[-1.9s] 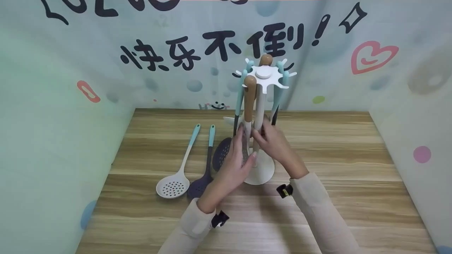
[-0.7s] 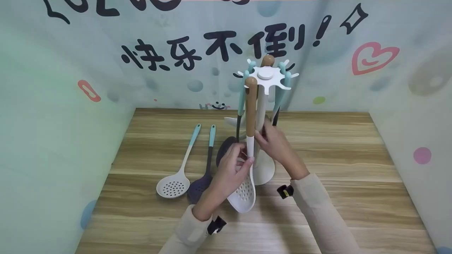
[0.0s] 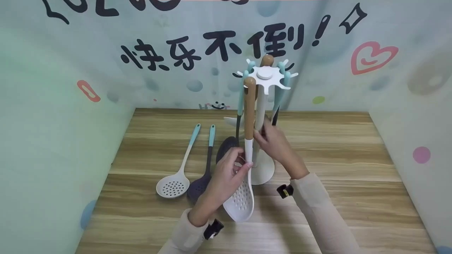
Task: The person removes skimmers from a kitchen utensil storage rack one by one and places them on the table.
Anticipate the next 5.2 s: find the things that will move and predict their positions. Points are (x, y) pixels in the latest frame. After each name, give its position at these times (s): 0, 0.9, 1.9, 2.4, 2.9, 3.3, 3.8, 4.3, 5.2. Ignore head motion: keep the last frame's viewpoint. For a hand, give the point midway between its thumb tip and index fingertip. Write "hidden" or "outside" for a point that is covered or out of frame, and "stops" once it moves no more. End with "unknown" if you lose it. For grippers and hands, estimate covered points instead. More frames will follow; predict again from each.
white skimmer with wooden handle: (249, 150) (236, 150) (208, 150) (197, 147) (184, 144) (176, 142) (170, 143) (160, 142) (149, 143)
left hand: (249, 152) (238, 152) (211, 148) (199, 145) (186, 141) (177, 139) (170, 138) (160, 137) (149, 139)

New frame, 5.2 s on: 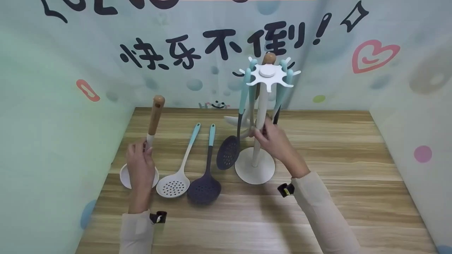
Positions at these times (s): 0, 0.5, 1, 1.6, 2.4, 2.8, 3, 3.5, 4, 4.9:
white skimmer with wooden handle: (149, 143) (150, 145) (153, 146) (161, 151) (164, 159) (166, 161) stops
left hand: (148, 138) (150, 142) (152, 144) (159, 147) (166, 156) (168, 157) (167, 157) (172, 157) (173, 157) (185, 147)

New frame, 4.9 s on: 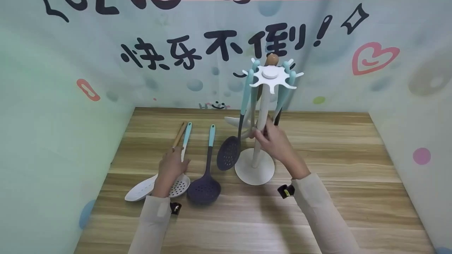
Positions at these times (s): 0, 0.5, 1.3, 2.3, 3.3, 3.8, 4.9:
dark oval skimmer with teal handle: (241, 123) (241, 123) (241, 123) (242, 124) (236, 123) (227, 125) (191, 135)
left hand: (184, 148) (209, 132) (236, 124) (243, 106) (237, 104) (227, 108) (191, 116)

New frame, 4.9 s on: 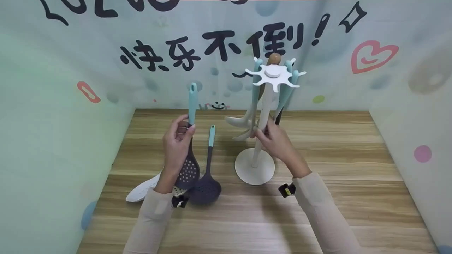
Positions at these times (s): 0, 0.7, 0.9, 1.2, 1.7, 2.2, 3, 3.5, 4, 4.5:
dark oval skimmer with teal handle: (191, 135) (169, 138) (164, 137) (156, 135) (142, 141) (134, 148) (132, 153) (143, 159) (146, 162) (148, 161)
left hand: (190, 116) (168, 119) (164, 118) (156, 116) (145, 122) (140, 129) (138, 134) (150, 141) (154, 149) (156, 149)

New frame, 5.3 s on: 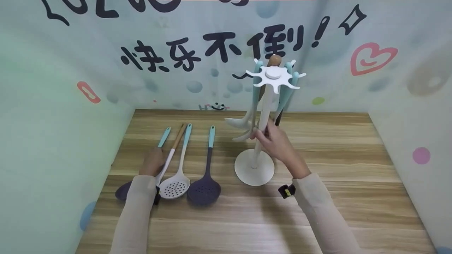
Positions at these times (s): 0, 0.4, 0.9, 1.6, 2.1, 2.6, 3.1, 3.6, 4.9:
left hand: (161, 150) (166, 147) (167, 147) (167, 146) (167, 143) (184, 126) (209, 115) (239, 115) (268, 105)

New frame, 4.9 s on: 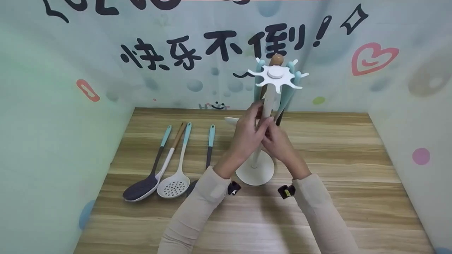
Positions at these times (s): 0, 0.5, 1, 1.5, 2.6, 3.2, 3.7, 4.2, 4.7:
light grey skimmer with teal handle: (278, 114) (278, 114) (278, 114) (278, 114) (278, 123) (275, 125) stops
right hand: (258, 124) (258, 123) (260, 128) (280, 133) (275, 122) (271, 128) stops

